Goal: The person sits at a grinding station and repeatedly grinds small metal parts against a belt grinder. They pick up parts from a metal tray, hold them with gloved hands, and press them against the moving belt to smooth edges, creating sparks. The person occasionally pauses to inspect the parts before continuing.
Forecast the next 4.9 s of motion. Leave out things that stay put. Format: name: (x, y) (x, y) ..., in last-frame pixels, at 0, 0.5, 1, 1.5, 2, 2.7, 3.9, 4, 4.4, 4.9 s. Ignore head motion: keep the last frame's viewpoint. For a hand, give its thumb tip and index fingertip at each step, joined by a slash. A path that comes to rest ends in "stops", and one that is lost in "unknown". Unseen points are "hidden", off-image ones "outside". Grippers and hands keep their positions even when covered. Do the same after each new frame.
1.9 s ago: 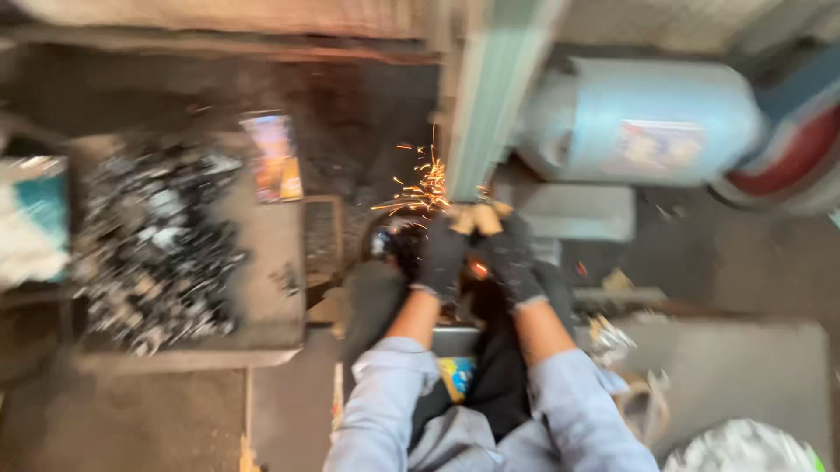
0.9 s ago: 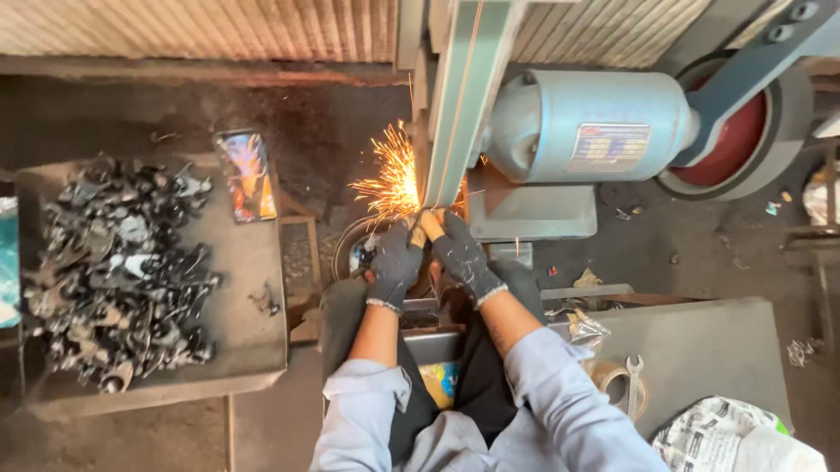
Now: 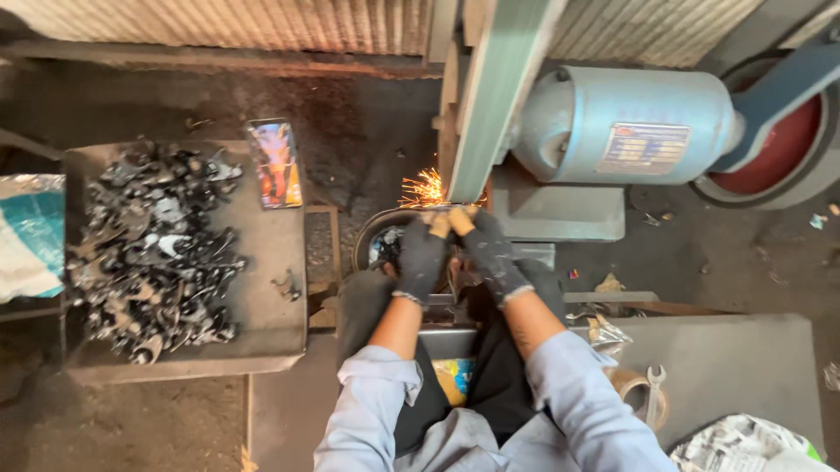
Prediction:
small forked metal part: (454, 212) (478, 218) (458, 217) (460, 240) (460, 218) (456, 229) hidden hidden hidden hidden
small forked metal part: (287, 286) (287, 286) (287, 286) (287, 286) (287, 286) (287, 286) (283, 264) (313, 263) (459, 256) (459, 214)
left hand: (445, 218)/(450, 216) (475, 232)/(471, 218) (454, 212)/(472, 216) (460, 267)/(456, 229) (453, 209)/(476, 216) (471, 254)/(470, 231) (300, 265)/(287, 255) (335, 260)/(315, 259) (450, 246)/(444, 240) (450, 220)/(452, 215)
right hand: (452, 210)/(445, 215) (481, 226)/(474, 222) (452, 245)/(447, 222) (459, 266)/(457, 247) (458, 261)/(453, 229) (458, 230)/(450, 223) (411, 312)/(408, 284) (415, 309)/(415, 296) (467, 257)/(451, 256) (470, 224)/(467, 222)

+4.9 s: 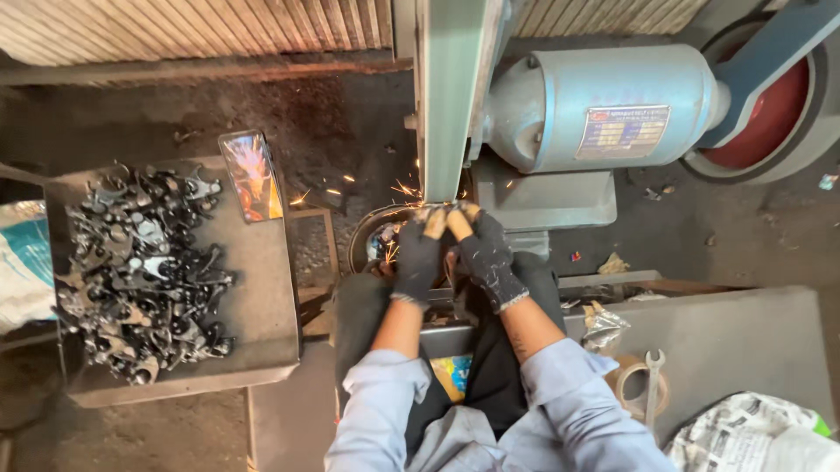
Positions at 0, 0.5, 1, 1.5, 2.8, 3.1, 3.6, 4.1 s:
small forked metal part: (444, 210) (463, 202) (438, 218) (437, 210) (453, 203) (442, 242) (441, 217) (444, 247)
left hand: (436, 216)/(439, 210) (464, 211)/(468, 201) (441, 231)/(435, 218) (451, 227)/(439, 219) (459, 204)/(456, 198) (458, 265)/(444, 236) (447, 218)/(457, 206) (457, 273)/(439, 225)
right hand: (456, 218)/(454, 216) (478, 204)/(473, 197) (440, 219)/(433, 221) (445, 201)/(436, 213) (470, 203)/(461, 213) (452, 246)/(448, 245) (431, 230)/(432, 211) (447, 260)/(439, 250)

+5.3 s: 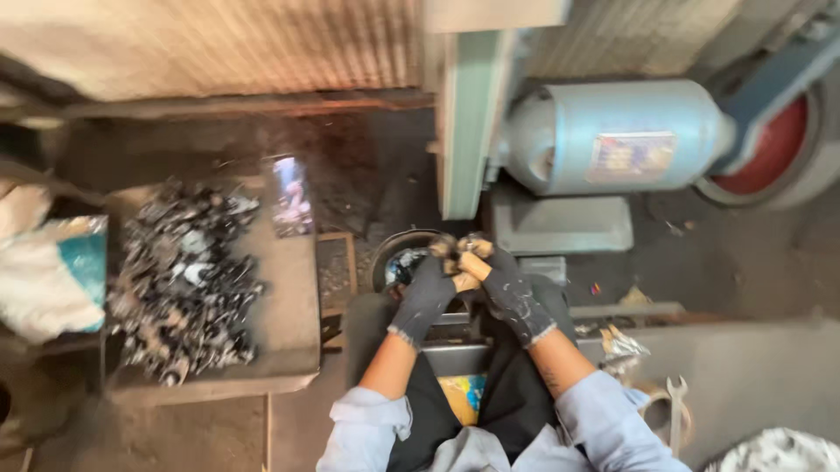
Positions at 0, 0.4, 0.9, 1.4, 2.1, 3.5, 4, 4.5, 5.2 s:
small forked metal part: (457, 250) (458, 235) (480, 237) hidden hidden hidden hidden hidden hidden
small forked metal part: hidden hidden hidden (410, 272) (452, 232) (461, 232) (461, 236) (453, 232) (474, 266)
left hand: (471, 277)/(472, 253) (469, 263)/(474, 265) (419, 257)/(421, 247) (401, 283)/(390, 262) (450, 235)/(443, 234) (456, 244)/(453, 240) (471, 244)/(467, 235) (447, 234)/(441, 230) (477, 289)/(471, 255)
right hand: (462, 254)/(457, 245) (463, 234)/(458, 244) (491, 237)/(486, 229) (423, 289)/(419, 284) (449, 231)/(443, 242) (461, 231)/(463, 231) (475, 230)/(459, 226) (460, 230)/(453, 234) (474, 290)/(473, 265)

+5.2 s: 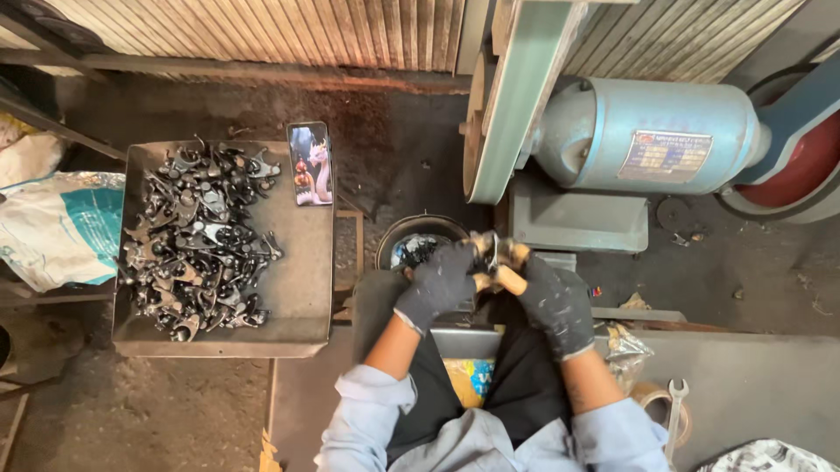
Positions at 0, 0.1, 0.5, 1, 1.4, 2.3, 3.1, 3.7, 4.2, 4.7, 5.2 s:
small forked metal part: (491, 252) (492, 239) (476, 226) (491, 270) (480, 225) (478, 225) hidden hidden hidden hidden hidden
small forked metal part: (269, 246) (269, 246) (269, 246) (269, 246) (269, 246) (269, 246) (265, 233) (474, 277) (474, 216) (485, 215) (493, 243)
left hand: (491, 275)/(487, 241) (493, 262)/(500, 236) (483, 240)/(492, 231) (503, 300)/(505, 262) (479, 228)/(493, 229) (486, 260)/(495, 254) (278, 242)/(270, 232) (474, 307)/(459, 287) (469, 222)/(459, 223) (488, 223)/(487, 223) (488, 263)/(482, 246)
right hand: (491, 275)/(491, 250) (488, 263)/(479, 231) (473, 251)/(478, 224) (500, 292)/(502, 271) (467, 237)/(467, 220) (487, 232)/(476, 240) (439, 289)/(438, 273) (484, 264)/(471, 269) (467, 221)/(461, 227) (497, 223)/(493, 223) (497, 245)/(499, 230)

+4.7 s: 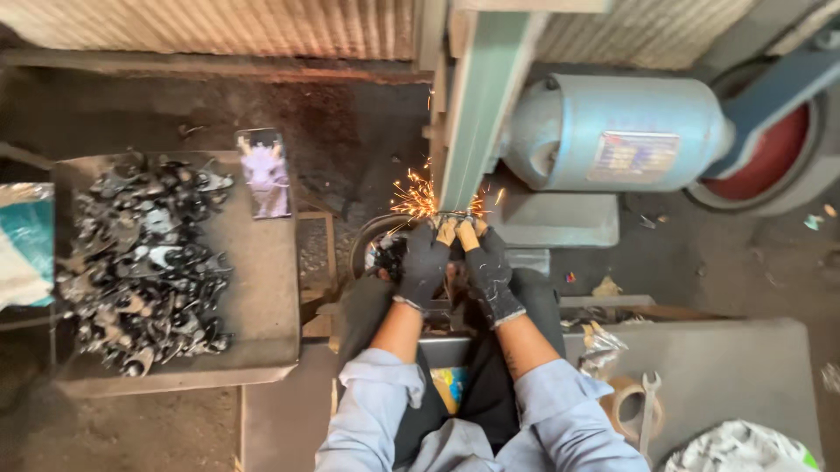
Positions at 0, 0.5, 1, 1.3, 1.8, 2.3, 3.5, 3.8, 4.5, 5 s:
small forked metal part: (455, 218) (464, 248) (448, 220) (450, 221) (440, 218) (464, 230) (456, 277) (458, 228) (455, 236) (469, 235)
left hand: (458, 224)/(458, 223) (461, 264)/(454, 247) (448, 229)/(445, 223) (438, 238)/(426, 227) (436, 226)/(439, 220) (465, 246)/(461, 232) (468, 296)/(454, 256) (443, 227)/(459, 228) (459, 267)/(462, 238) (466, 243)/(472, 248)
right hand: (468, 223)/(464, 222) (468, 248)/(470, 232) (450, 217)/(457, 226) (453, 219)/(436, 216) (444, 218)/(438, 219) (470, 244)/(467, 235) (461, 276)/(439, 265) (442, 253)/(449, 212) (448, 240)/(439, 237) (482, 231)/(467, 237)

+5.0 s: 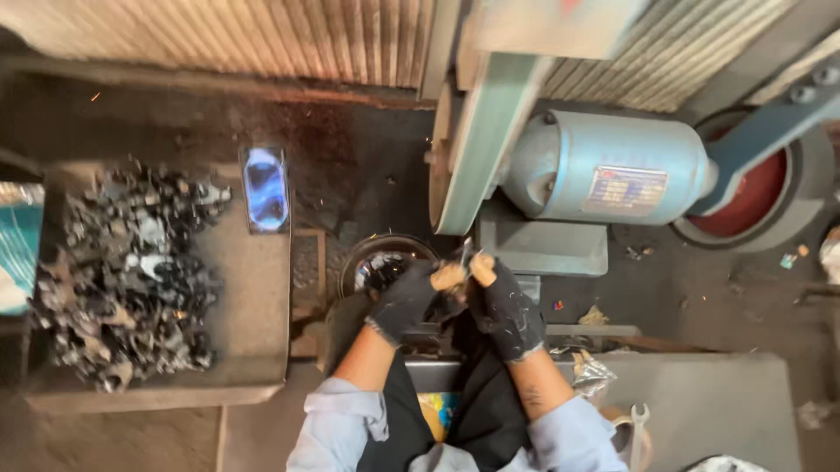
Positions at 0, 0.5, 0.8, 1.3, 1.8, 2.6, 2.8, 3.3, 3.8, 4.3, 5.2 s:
small forked metal part: (465, 260) (438, 275) hidden hidden hidden hidden hidden hidden hidden hidden hidden
small forked metal part: hidden hidden hidden (445, 271) (454, 243) (465, 265) (439, 240) (449, 244) (436, 239) (455, 260) (456, 269)
left hand: (461, 268)/(466, 273) (258, 258)/(255, 245) (278, 258)/(275, 242) (439, 279)/(435, 284) (440, 253)/(437, 248) (452, 279)/(448, 265) (436, 256)/(432, 247) (440, 261)/(430, 252) (436, 247)/(438, 241) (455, 277)/(448, 262) (450, 302)/(453, 267)
right hand: (477, 256)/(462, 262) (449, 275)/(448, 261) (399, 337)/(401, 311) (455, 271)/(434, 276) (462, 253)/(455, 251) (459, 265)/(465, 250) (442, 247)/(438, 246) (442, 253)/(440, 238) (444, 243)/(439, 246) (459, 271)/(454, 266) (447, 295)/(450, 265)

